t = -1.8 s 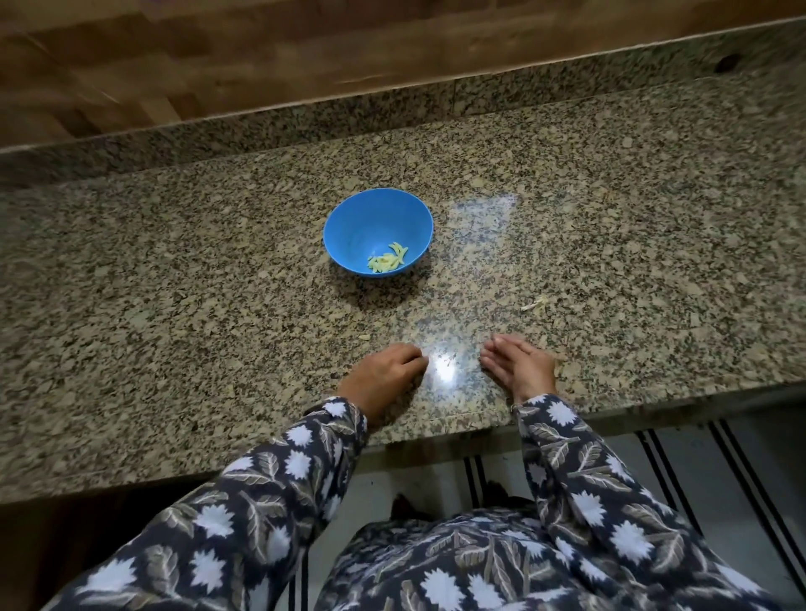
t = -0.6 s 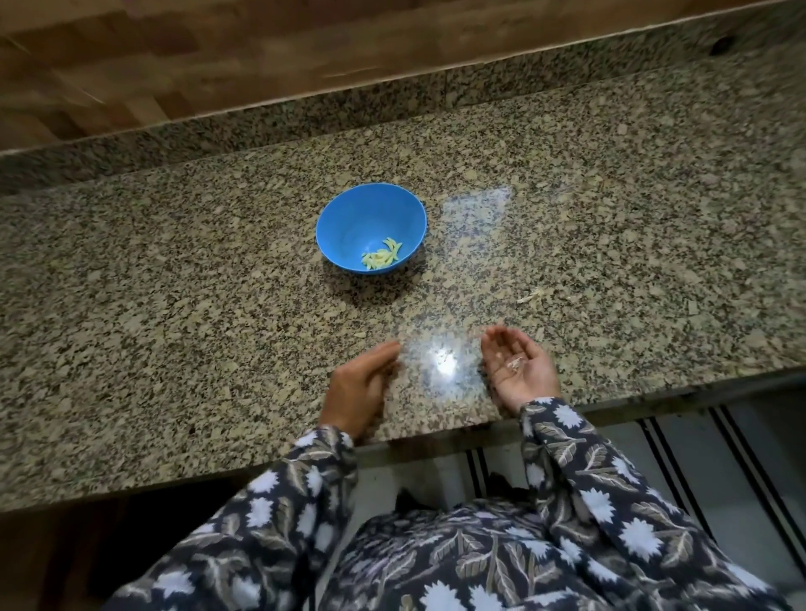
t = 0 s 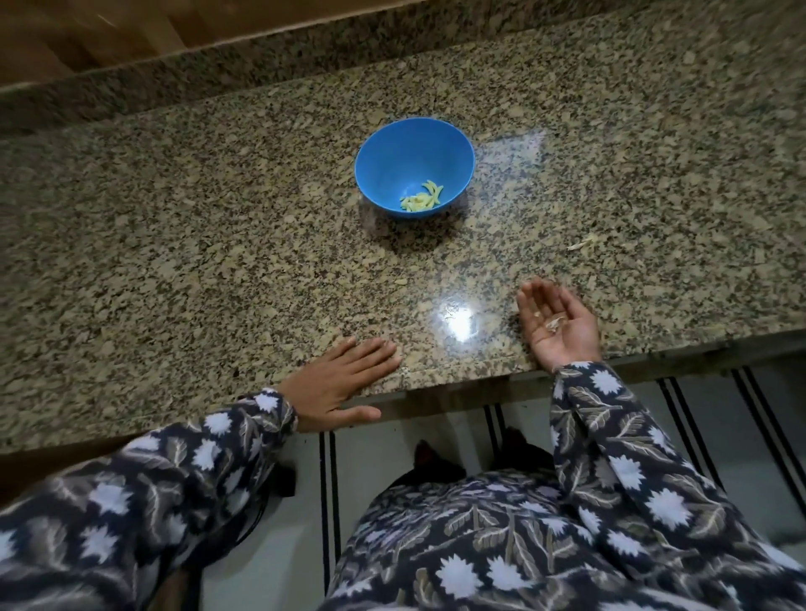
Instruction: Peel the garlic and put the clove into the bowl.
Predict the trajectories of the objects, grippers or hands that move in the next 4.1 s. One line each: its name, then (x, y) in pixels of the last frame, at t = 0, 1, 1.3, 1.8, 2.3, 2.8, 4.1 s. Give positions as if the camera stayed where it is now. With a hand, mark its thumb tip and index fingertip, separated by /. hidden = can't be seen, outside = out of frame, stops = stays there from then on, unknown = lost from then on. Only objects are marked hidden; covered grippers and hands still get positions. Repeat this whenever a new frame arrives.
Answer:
garlic skins: (554, 324) (684, 343) (652, 314) (682, 363) (671, 421) (662, 436) (588, 338)
left hand: (382, 407)/(402, 352) (606, 267)/(611, 260) (672, 290)/(689, 278) (457, 360)/(476, 329) (618, 329)/(628, 279) (661, 328)/(700, 321) (550, 294)/(560, 279)
right hand: (554, 284)/(538, 282) (692, 303)/(677, 291) (652, 288)/(646, 278) (693, 345)/(690, 326) (688, 403)/(673, 381) (675, 421)/(667, 401) (593, 313)/(580, 302)

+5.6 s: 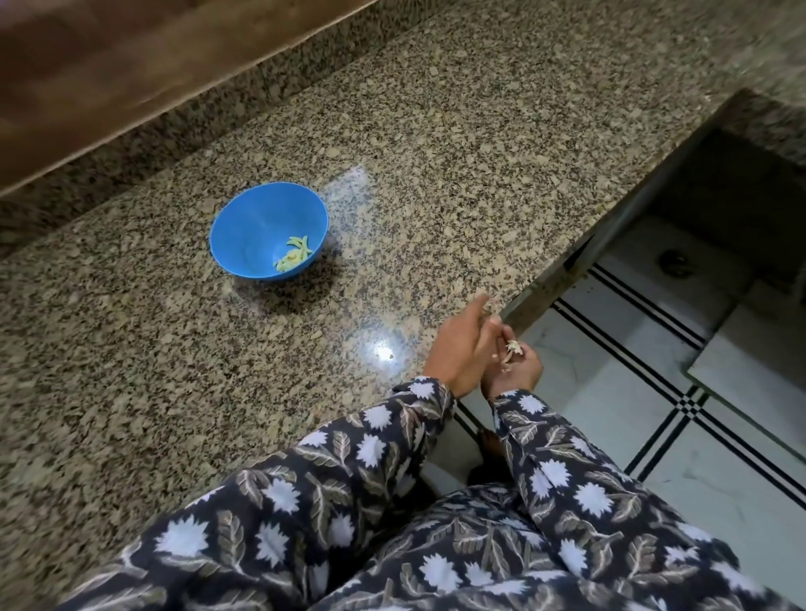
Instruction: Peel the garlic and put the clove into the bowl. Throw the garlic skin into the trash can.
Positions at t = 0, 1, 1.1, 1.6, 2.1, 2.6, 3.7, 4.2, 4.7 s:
garlic skins: (511, 352) (382, 321) (382, 322) (353, 348) (372, 366) outside hidden hidden hidden
left hand: (497, 319)/(492, 294) (309, 399)/(311, 367) (315, 396)/(318, 373) (373, 413)/(365, 416) (335, 419)/(334, 411) outside outside unknown
right hand: (513, 339)/(501, 327) (369, 308)/(352, 311) (366, 309)/(350, 315) (335, 337)/(320, 349) (353, 353)/(337, 367) outside unknown

